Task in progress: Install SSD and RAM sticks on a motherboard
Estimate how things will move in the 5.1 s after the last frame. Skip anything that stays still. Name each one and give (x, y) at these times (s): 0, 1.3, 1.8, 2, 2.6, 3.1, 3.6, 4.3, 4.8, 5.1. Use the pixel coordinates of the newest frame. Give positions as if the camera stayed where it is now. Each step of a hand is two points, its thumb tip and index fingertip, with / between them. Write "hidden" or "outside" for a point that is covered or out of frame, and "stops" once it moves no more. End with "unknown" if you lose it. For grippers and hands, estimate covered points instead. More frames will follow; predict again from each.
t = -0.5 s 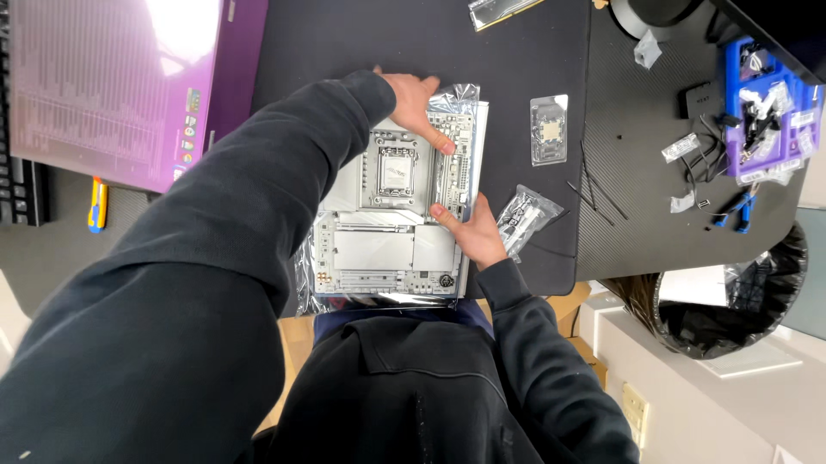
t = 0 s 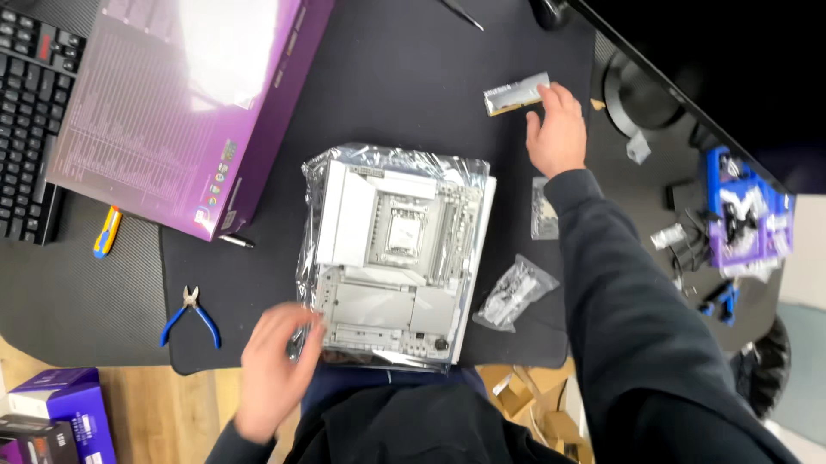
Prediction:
silver RAM stick: (516, 94) (538, 303) (519, 408) (517, 400) (539, 366) (510, 331) (463, 243) (460, 240) (458, 238) (454, 232)
left hand: (317, 327)/(319, 322) (404, 366)/(410, 354) (486, 395)/(488, 367) (483, 369)/(475, 354) (502, 319)/(497, 301) (499, 329)/(480, 345) (457, 249)/(436, 262) (451, 248)/(437, 262) (456, 251)/(440, 260) (453, 248)/(437, 255)
right hand: (533, 113)/(540, 87) (559, 314)/(566, 303) (529, 392)/(527, 371) (528, 388)/(528, 367) (535, 364)/(547, 362) (503, 360)/(528, 349) (576, 367)/(593, 352) (590, 353)/(601, 337) (585, 356)/(594, 341) (581, 357)/(588, 342)

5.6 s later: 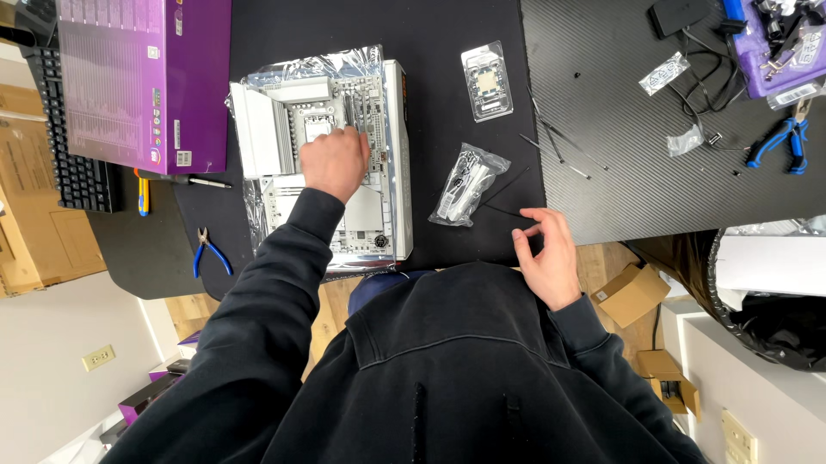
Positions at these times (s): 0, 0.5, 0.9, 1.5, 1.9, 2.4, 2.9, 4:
silver RAM stick: (350, 117) (345, 128) (345, 128) (348, 140) (358, 135) (369, 137) (333, 135) (333, 135)
white motherboard: (318, 168) (318, 168) (318, 168) (318, 168) (318, 168) (318, 168) (318, 168) (347, 161)
left hand: (360, 137)/(350, 150) (366, 142)/(336, 162) (282, 141)/(267, 150) (351, 102)/(354, 61) (360, 106)/(354, 73) (371, 107)/(362, 69) (272, 120)/(251, 87) (275, 239)/(274, 222)
right hand: (517, 231)/(522, 213) (495, 232)/(500, 215) (462, 217)/(474, 203) (354, 164)/(388, 151) (357, 161)/(382, 156) (358, 161)/(387, 156) (348, 156)/(392, 154) (392, 215)/(426, 210)

